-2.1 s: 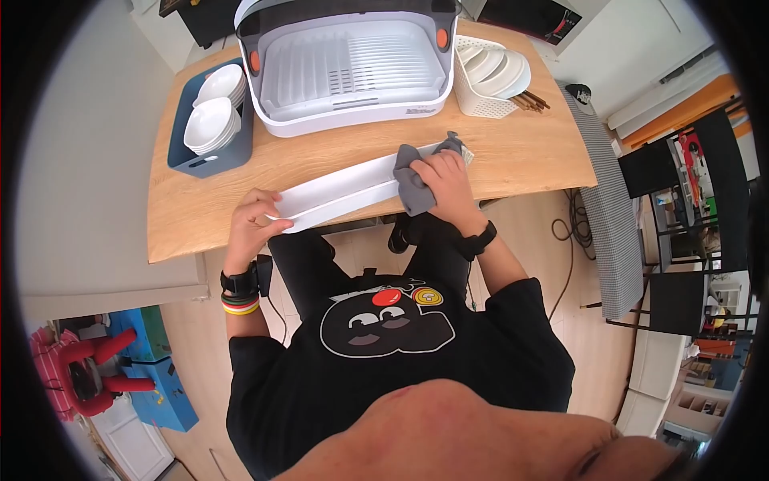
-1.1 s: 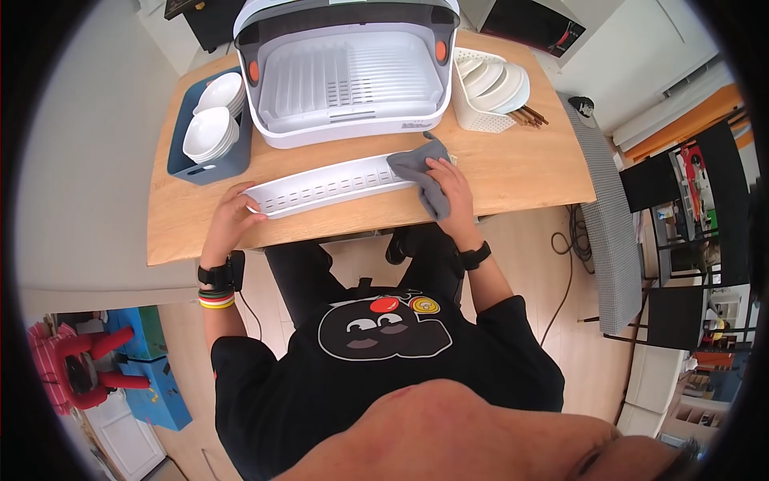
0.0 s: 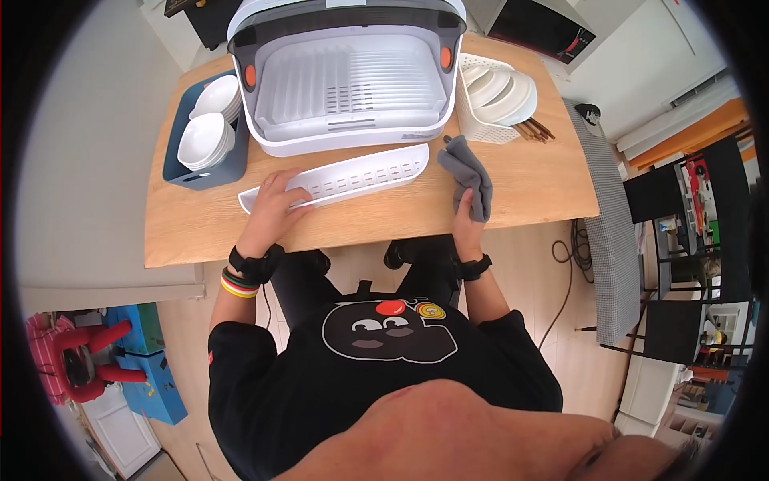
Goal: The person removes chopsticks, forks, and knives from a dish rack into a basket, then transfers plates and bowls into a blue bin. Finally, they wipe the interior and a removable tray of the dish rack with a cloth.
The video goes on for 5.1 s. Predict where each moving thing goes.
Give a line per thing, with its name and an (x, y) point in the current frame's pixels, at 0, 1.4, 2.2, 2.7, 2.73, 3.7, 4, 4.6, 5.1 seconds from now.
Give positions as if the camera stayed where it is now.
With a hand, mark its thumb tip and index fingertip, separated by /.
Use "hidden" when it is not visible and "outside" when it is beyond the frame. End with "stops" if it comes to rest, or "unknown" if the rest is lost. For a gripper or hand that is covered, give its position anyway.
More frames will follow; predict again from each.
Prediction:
long white slotted tray: (336, 179) (347, 114) (350, 117) (352, 118) (352, 119) (335, 115) stops
gray cleaning cloth: (467, 174) (458, 174) (454, 175) (452, 175) (452, 175) (440, 171) (448, 170) (428, 76) (434, 30)
left hand: (309, 209)/(306, 200) (321, 128)/(324, 120) (323, 135)/(326, 127) (321, 133)/(326, 129) (322, 132)/(326, 129) (336, 154)/(341, 130) (364, 159)/(375, 149) (349, 164)/(358, 160) (320, 125)/(359, 158)
right hand: (465, 190)/(473, 178) (457, 193)/(466, 179) (457, 194)/(463, 184) (457, 193)/(462, 182) (457, 193)/(462, 182) (449, 186)/(451, 179) (461, 168)/(454, 163) (466, 67)/(438, 49) (485, 19)/(448, 3)

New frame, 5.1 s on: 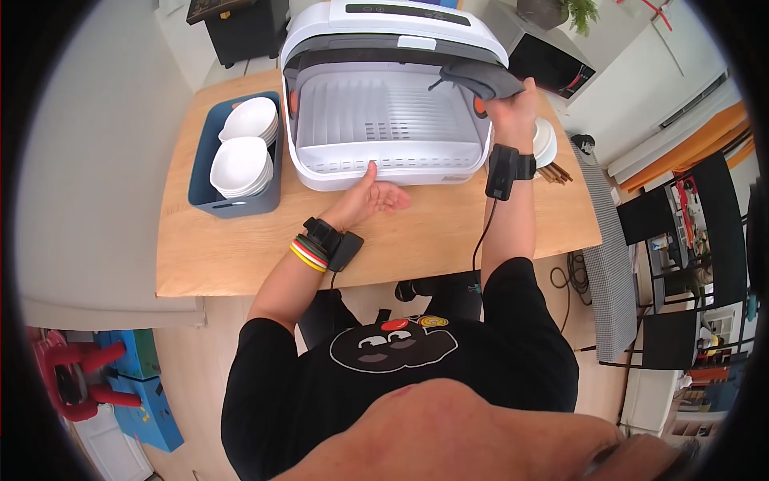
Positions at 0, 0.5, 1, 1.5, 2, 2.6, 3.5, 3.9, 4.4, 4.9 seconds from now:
gray cleaning cloth: (483, 81) (458, 66) (385, 61) (315, 68) (298, 78) (306, 86) (307, 78) (317, 66) (378, 61) (462, 72)
left hand: (371, 163)/(406, 198) (375, 164)/(406, 196) (375, 164)/(405, 190) (382, 181)/(396, 181) (382, 173)/(400, 183) (386, 177)/(402, 182) (382, 169)/(405, 182) (378, 167)/(404, 189) (378, 166)/(406, 196) (378, 166)/(407, 197)
right hand: (529, 76)/(498, 56) (495, 54)/(473, 32) (419, 40)/(402, 21) (319, 54)/(305, 56) (287, 94)/(287, 74) (298, 115)/(293, 97) (314, 44)/(295, 48) (346, 41)/(319, 39) (416, 43)/(391, 28) (489, 69)/(473, 45)

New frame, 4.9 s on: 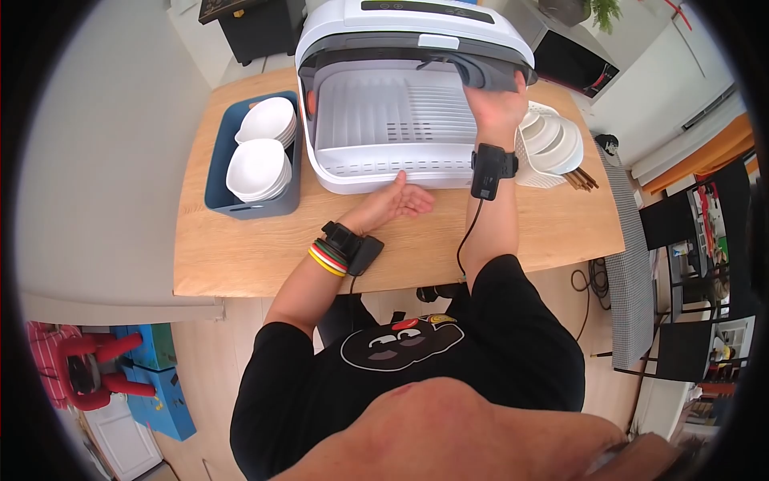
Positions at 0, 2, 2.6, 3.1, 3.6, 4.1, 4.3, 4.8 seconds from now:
gray cleaning cloth: (487, 72) (455, 57) (464, 73) (443, 56) (404, 56) (354, 64) (341, 63) (326, 76)
right hand: (515, 70)/(498, 44) (488, 39)/(468, 20) (494, 74)/(479, 53) (480, 35)/(464, 23) (434, 34)/(415, 29) (347, 53)/(353, 46) (331, 66)/(342, 48) (324, 82)/(330, 59)

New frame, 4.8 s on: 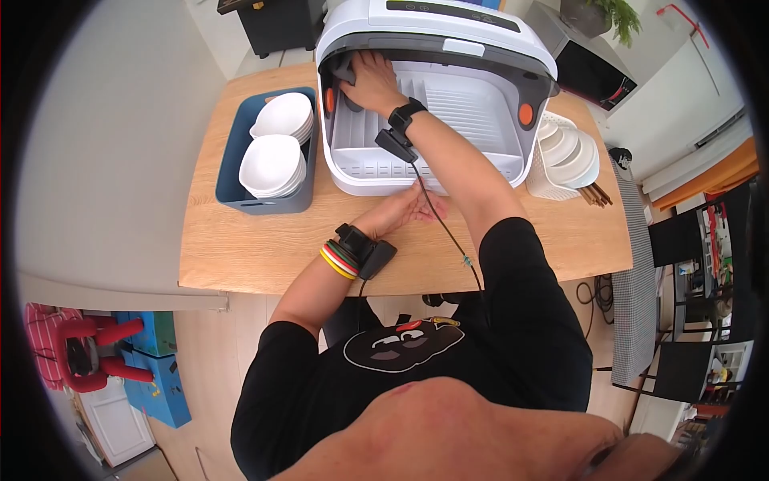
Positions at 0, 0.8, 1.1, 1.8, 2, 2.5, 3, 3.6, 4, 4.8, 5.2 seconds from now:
gray cleaning cloth: (346, 75) (395, 75) (435, 76) (486, 86) (488, 97) (489, 129) (490, 130) (474, 80) (469, 81) (367, 91) (348, 87)
right hand: (343, 81)/(351, 57) (403, 67)/(396, 58) (442, 67)/(439, 62) (496, 95)/(501, 92) (501, 103)/(505, 101) (505, 133)/(509, 131) (504, 139)/(505, 137) (483, 83)/(490, 84) (475, 69)/(480, 76) (367, 67)/(375, 72) (354, 88)/(348, 78)

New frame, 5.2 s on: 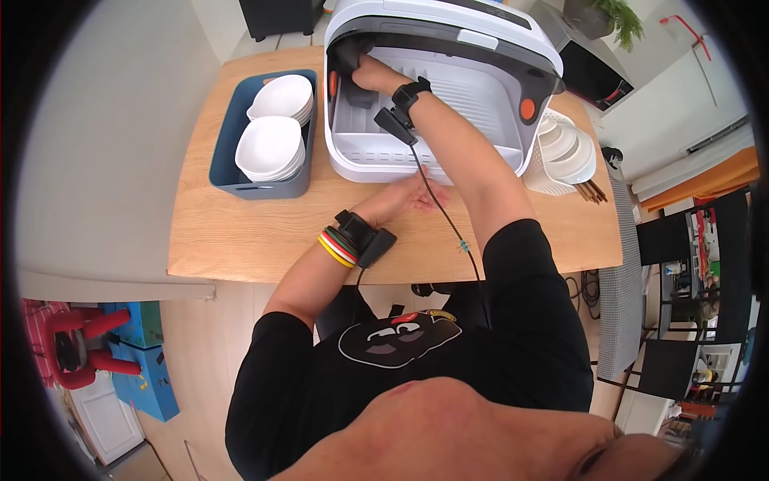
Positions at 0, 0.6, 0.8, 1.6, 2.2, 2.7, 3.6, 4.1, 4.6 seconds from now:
gray cleaning cloth: (350, 72) (353, 99) (349, 106) (363, 128) (359, 73) (423, 75) (491, 123) (486, 131) (469, 131)
right hand: (357, 73)/(350, 63) (363, 102)/(346, 91) (361, 114)/(341, 103) (386, 118)/(375, 122) (382, 73)/(374, 72) (439, 76)/(433, 72) (505, 121)/(508, 120) (499, 138)/(503, 136) (474, 134)/(484, 134)

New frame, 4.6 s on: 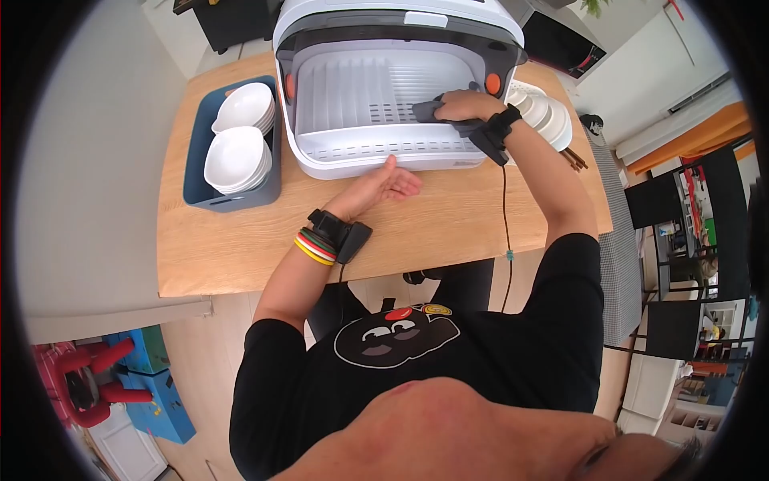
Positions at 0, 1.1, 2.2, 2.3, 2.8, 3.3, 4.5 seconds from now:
gray cleaning cloth: (435, 113) (416, 112) (450, 112) (450, 111) (434, 106) (411, 106) (421, 110)
right hand: (439, 116)/(450, 114) (426, 114)/(418, 113) (464, 110)/(465, 107) (463, 110)/(464, 107) (434, 104)/(445, 105) (410, 105)/(423, 106) (425, 112)/(428, 107)

